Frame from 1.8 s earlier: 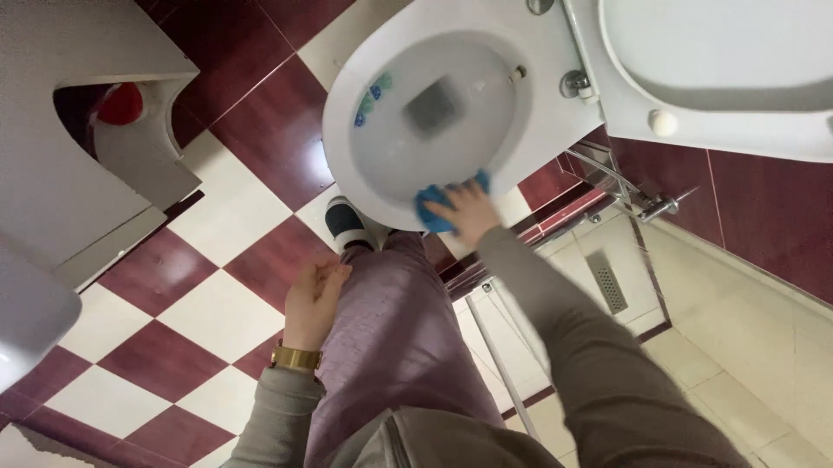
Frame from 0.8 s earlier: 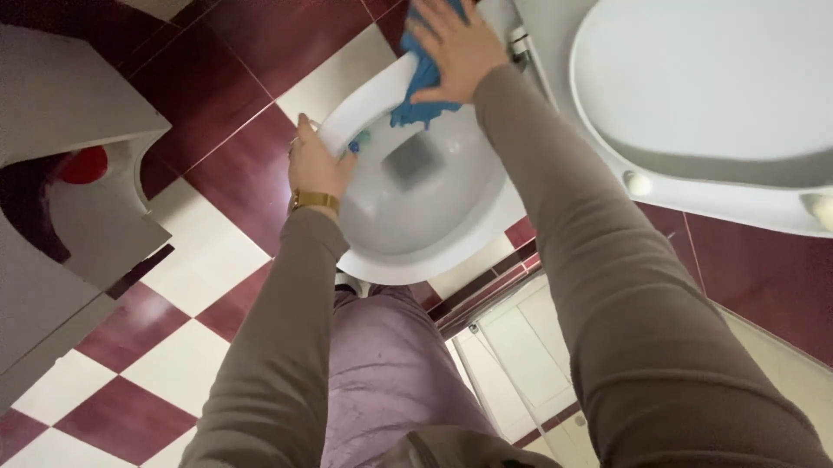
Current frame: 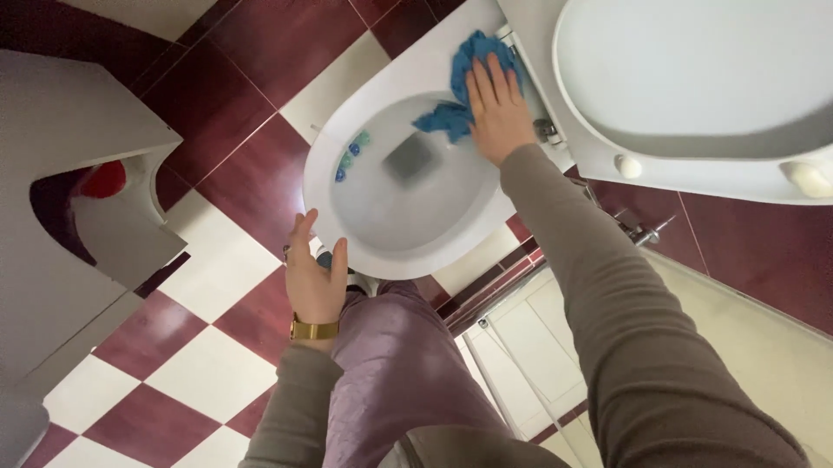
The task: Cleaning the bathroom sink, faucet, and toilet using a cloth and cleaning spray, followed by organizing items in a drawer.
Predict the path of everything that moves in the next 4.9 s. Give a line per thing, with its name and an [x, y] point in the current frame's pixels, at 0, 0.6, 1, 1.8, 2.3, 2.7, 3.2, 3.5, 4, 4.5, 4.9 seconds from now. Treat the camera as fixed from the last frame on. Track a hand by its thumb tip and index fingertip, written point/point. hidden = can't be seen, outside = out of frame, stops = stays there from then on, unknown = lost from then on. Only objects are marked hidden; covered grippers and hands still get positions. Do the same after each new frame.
blue cleaning cloth: [471, 81] [481, 100] [497, 123] [518, 166] [479, 257] [472, 291] [521, 114] [505, 171] [480, 108] [367, 139] [503, 136]
left hand: [341, 239]/[314, 213] [363, 274]/[338, 247] [387, 286]/[364, 257] [388, 299]/[368, 269] [427, 289]/[418, 264] [475, 263]/[458, 257] [420, 269]/[408, 266] [408, 303]/[401, 299] [373, 313]/[370, 308] [365, 322]/[363, 314] [354, 320]/[350, 314]
right hand: [465, 122]/[468, 70] [462, 105]/[504, 63] [491, 137]/[520, 109] [529, 181]/[548, 156] [479, 270]/[498, 254] [482, 290]/[490, 256] [519, 143]/[520, 107] [498, 205]/[501, 170] [474, 111]/[494, 108] [388, 165]/[378, 137] [493, 170]/[485, 157]

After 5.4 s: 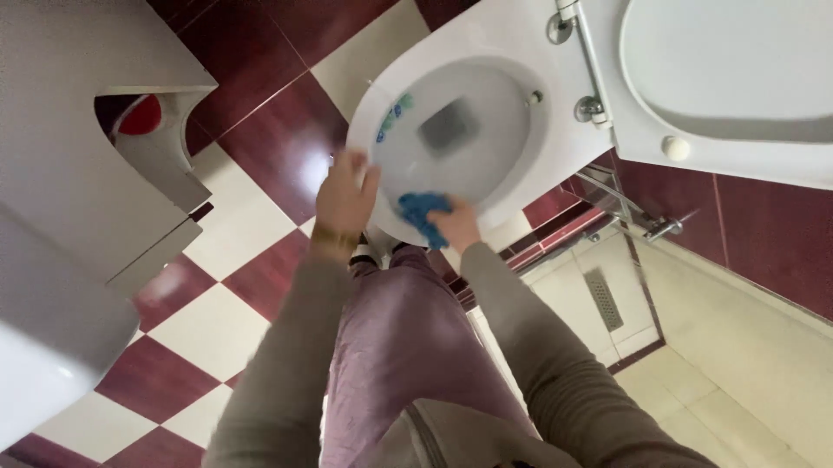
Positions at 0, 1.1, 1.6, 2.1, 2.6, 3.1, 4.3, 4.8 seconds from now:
blue cleaning cloth: [424, 214] [392, 140] [531, 157] [404, 213] [508, 146] outside outside outside
left hand: [374, 164]/[362, 156] [405, 92]/[385, 62] [401, 113]/[353, 66] [352, 235]/[325, 221] [359, 278]/[337, 264] [370, 292]/[355, 280] [326, 329]/[300, 314] [417, 300]/[395, 260]
right hand: [428, 212]/[434, 197] [378, 168]/[373, 136] [504, 184]/[504, 179] [402, 222]/[409, 210] [507, 169]/[507, 152] [543, 36]/[538, 6] [610, 19]/outside outside

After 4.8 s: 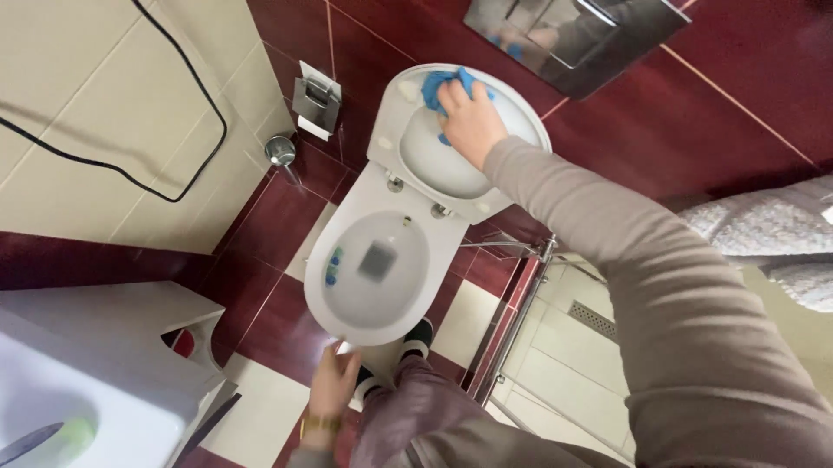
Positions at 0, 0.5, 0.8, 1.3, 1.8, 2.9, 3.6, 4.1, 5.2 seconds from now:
blue cleaning cloth: [446, 91] [522, 189] [536, 271] [473, 265] [434, 236] [398, 316] [363, 179] [443, 248] [455, 191]
white toilet seat ring: [456, 146] [468, 146] [455, 158] [378, 261] [379, 259] [379, 253] [381, 257] [380, 252] [375, 248]
left hand: [361, 353]/[345, 339] [479, 95]/[466, 121] [460, 96]/[431, 132] [327, 314]/[319, 329] [342, 308]/[326, 333] [334, 332]/[322, 346] [355, 314]/[322, 330] stops
right hand: [453, 128]/[449, 118] [528, 214]/[526, 183] [537, 272]/[544, 254] [470, 268]/[478, 266] [432, 246]/[431, 233] [404, 335]/[384, 321] [367, 192]/[352, 176] [447, 261]/[441, 242] [456, 212]/[449, 208]

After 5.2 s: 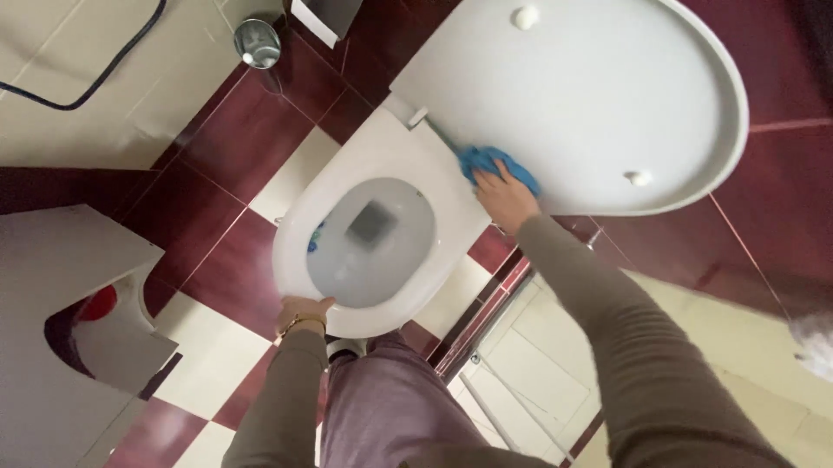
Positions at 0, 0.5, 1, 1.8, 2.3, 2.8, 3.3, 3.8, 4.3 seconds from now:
blue cleaning cloth: [495, 168] [629, 56] [602, 208] [538, 310] [432, 276] [408, 270] [437, 155] [424, 142] [458, 168]
white toilet seat ring: [377, 231] [397, 262] [695, 463] [695, 463] hidden hidden hidden hidden hidden
white toilet lid: [573, 104] [573, 104] [573, 104] [452, 220] [383, 214] stops
left hand: [334, 298]/[283, 303] [317, 305]/[288, 317] [390, 206]/[382, 203] [395, 192]/[368, 201] [272, 248]/[263, 270] [312, 268]/[303, 231] [444, 197]/[462, 195] [469, 192]/[466, 190] [497, 236]/[490, 232]
right hand: [490, 197]/[481, 188] [603, 108]/[600, 104] [578, 233]/[571, 225] [540, 314]/[536, 296] [438, 306]/[428, 284] [426, 307]/[408, 291] [416, 87]/[424, 47] [412, 117]/[406, 109] [438, 160]/[438, 161]

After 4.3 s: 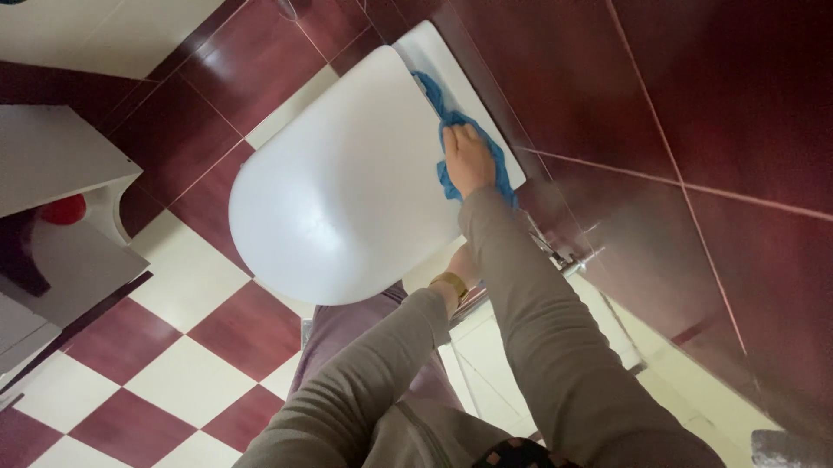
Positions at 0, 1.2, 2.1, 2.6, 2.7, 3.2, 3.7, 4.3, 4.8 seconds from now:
blue cleaning cloth: [466, 146] [482, 272] [436, 303] [438, 214] [456, 95] [433, 32] [505, 143] [512, 195] [404, 337]
left hand: [488, 233]/[484, 226] [469, 303]/[460, 304] [433, 282]/[424, 265] [325, 234]/[291, 218] [301, 262]/[285, 258] [370, 321]/[362, 310] [361, 329]/[357, 314] [357, 343]/[356, 329] [393, 331]/[377, 300]
right hand: [446, 130]/[449, 131] [513, 227]/[512, 248] [448, 314]/[455, 284] [437, 189]/[456, 183] [420, 113]/[458, 91] [445, 95]/[433, 59] [511, 180]/[501, 163] [505, 218]/[508, 216] [409, 335]/[426, 312]

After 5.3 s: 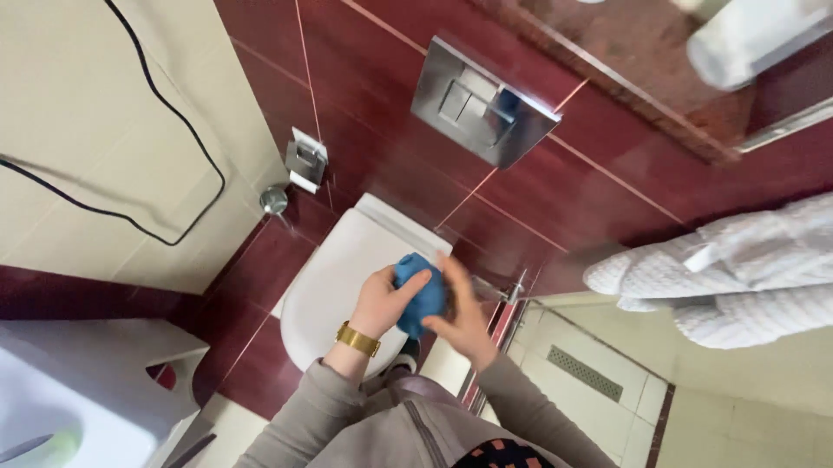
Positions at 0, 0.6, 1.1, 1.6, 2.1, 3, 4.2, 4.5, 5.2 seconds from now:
blue cleaning cloth: [420, 294] [510, 102] [465, 123] [544, 182] [440, 78] [353, 211] [459, 304] [419, 291] [348, 344]
left hand: [429, 273]/[415, 281] [325, 337]/[315, 331] [321, 337]/[317, 331] [292, 371]/[292, 371] [317, 340]/[316, 338] [300, 370]/[286, 373] [303, 343]/[285, 362] [285, 355]/[279, 368] [258, 343]/[289, 345]
right hand: [424, 310]/[448, 254] [495, 114]/[474, 97] [456, 162]/[439, 152] [527, 197]/[519, 198] [416, 107]/[394, 84] [362, 220]/[354, 199] [455, 296]/[452, 285] [419, 301]/[425, 274] [345, 372]/[326, 353]

